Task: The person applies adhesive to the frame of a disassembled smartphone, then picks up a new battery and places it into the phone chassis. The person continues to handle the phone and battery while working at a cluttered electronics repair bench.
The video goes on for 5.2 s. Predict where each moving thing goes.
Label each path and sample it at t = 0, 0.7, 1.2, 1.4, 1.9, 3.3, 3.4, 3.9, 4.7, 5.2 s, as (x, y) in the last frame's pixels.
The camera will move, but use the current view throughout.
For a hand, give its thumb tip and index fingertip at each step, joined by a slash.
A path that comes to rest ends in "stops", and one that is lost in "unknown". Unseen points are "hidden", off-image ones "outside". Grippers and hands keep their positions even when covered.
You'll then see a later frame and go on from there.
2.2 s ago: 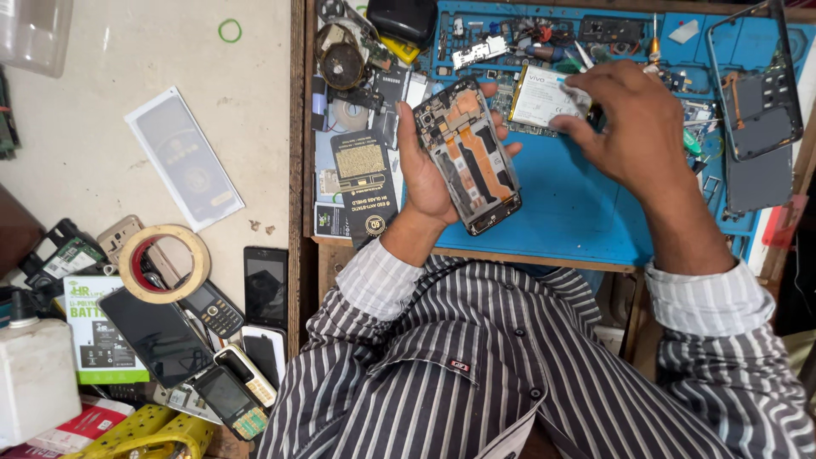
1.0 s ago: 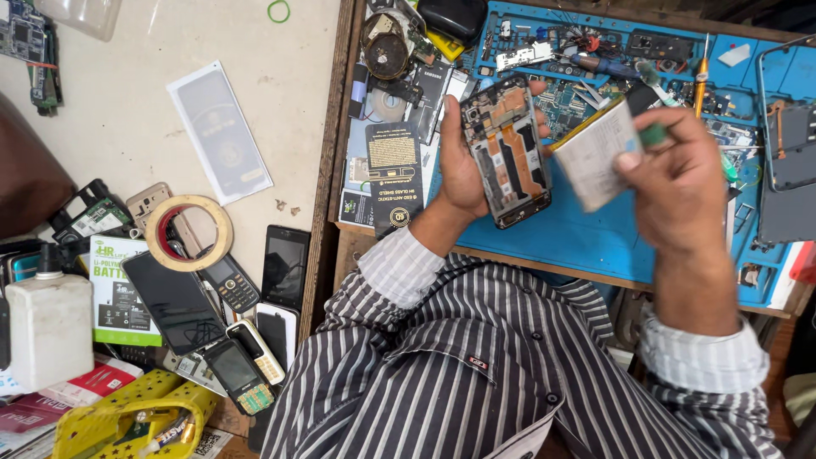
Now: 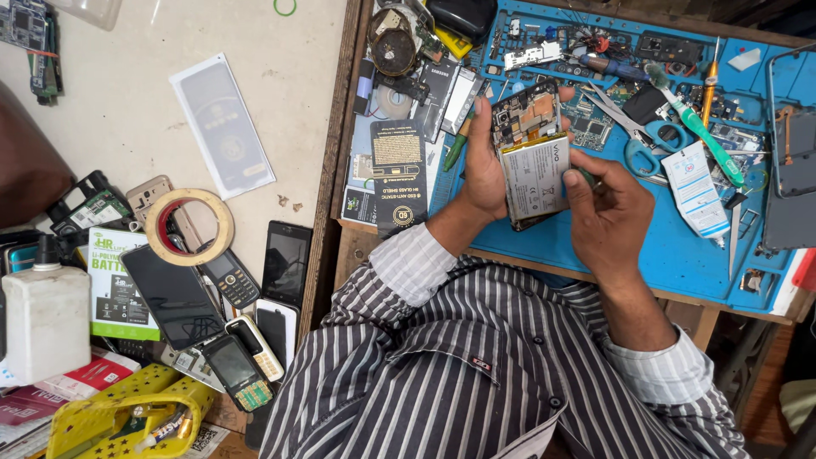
open smartphone chassis: (532, 154) (533, 162) (535, 165) (536, 167) (536, 170) (526, 166) (524, 163) (534, 162) (559, 172) (582, 170)
silver phone battery: (535, 177) (535, 180) (535, 184) (536, 186) (532, 187) (530, 180) (528, 176) (539, 176) (558, 188) (581, 188)
left hand: (477, 100)/(560, 96) (480, 108)/(561, 104) (480, 105)/(567, 107) (478, 108)/(568, 107) (488, 110)/(573, 116) (462, 107)/(556, 109) (452, 108)/(553, 105) (464, 102)/(567, 102) (513, 118)/(591, 128) (555, 173)/(552, 165)
right hand: (565, 174)/(571, 153) (561, 169)/(564, 161) (556, 173)/(559, 163) (547, 179)/(547, 158) (549, 184)/(535, 152) (569, 205)/(583, 170) (560, 222)/(579, 196) (600, 197)/(606, 178) (583, 175)/(582, 177) (606, 177)/(611, 178)

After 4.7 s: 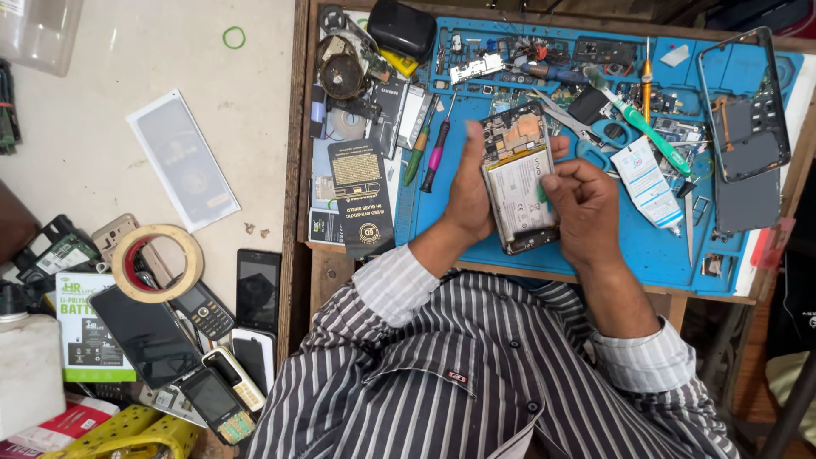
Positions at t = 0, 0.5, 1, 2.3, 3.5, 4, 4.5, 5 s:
open smartphone chassis: (520, 177) (542, 173) (544, 177) (525, 200) (477, 190) (480, 191) (473, 191) (405, 205)
silver phone battery: (522, 193) (543, 191) (541, 193) (533, 212) (487, 204) (488, 206) (481, 205) (417, 217)
black phone housing frame: (743, 105) (743, 105) (743, 105) (743, 105) (747, 119) (749, 121) (744, 126) (755, 102)
gray phone back cover: (747, 187) (747, 187) (747, 187) (747, 187) (752, 187) (746, 198) (741, 209) (738, 205)
white and blue adhesive tube: (646, 184) (646, 184) (646, 184) (646, 184) (646, 184) (646, 184) (646, 184) (630, 173)
left hand: (468, 130)/(545, 132) (516, 178)/(513, 171) (523, 190)/(515, 163) (515, 221)/(500, 183) (466, 184)/(501, 168) (473, 187)/(503, 171) (463, 186)/(502, 168) (393, 203)/(428, 180)
right hand: (544, 178)/(544, 180) (566, 178)/(571, 178) (555, 195)/(568, 176) (555, 222)/(555, 179) (700, 202)/(769, 170) (700, 219)/(761, 179) (696, 226)/(745, 192) (611, 196)/(649, 150)

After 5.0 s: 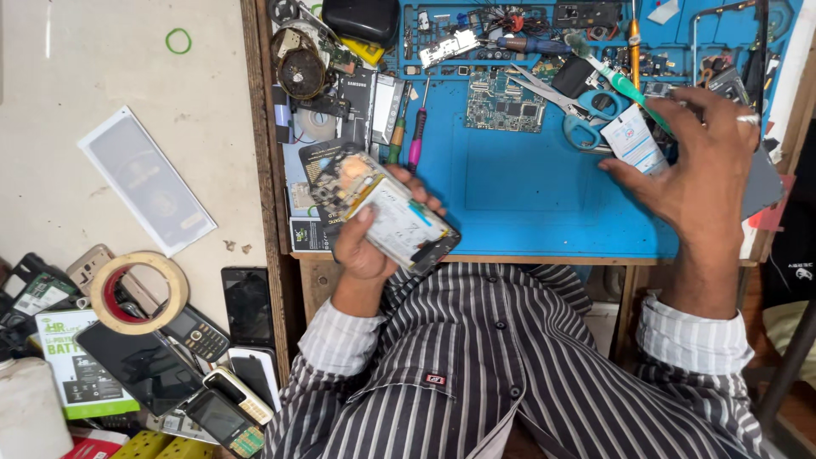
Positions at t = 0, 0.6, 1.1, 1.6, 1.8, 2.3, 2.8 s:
open smartphone chassis: (384, 209) (349, 203) (406, 194) (427, 201) (435, 197) (460, 194) (465, 195)
silver phone battery: (398, 221) (361, 212) (418, 207) (439, 215) (446, 211) (469, 208) (474, 209)
gray phone back cover: (757, 179) hidden hidden (802, 175) stops
white and blue adhesive tube: (635, 143) (732, 135) (740, 85) (690, 63) (689, 58) (659, 41) (659, 41)
green and white toothbrush: (621, 84) (715, 77) (679, 48) (604, 38) stops
blue-handled scissors: (574, 110) (574, 110) (574, 110) (574, 110) (574, 110) (575, 124) (564, 135)
left hand: (369, 210)/(407, 178) (317, 210)/(354, 170) (379, 191)/(417, 161) (408, 193)/(445, 165) (420, 191)/(458, 165) (459, 184)/(493, 164) (469, 184)/(496, 167)
right hand: (615, 169)/(657, 114) (754, 135)/(769, 116) (775, 49)/(785, 36) (715, 18)/(722, 15) (716, 70)/(731, 47) (608, 143)/(617, 132) (602, 131)/(606, 76)

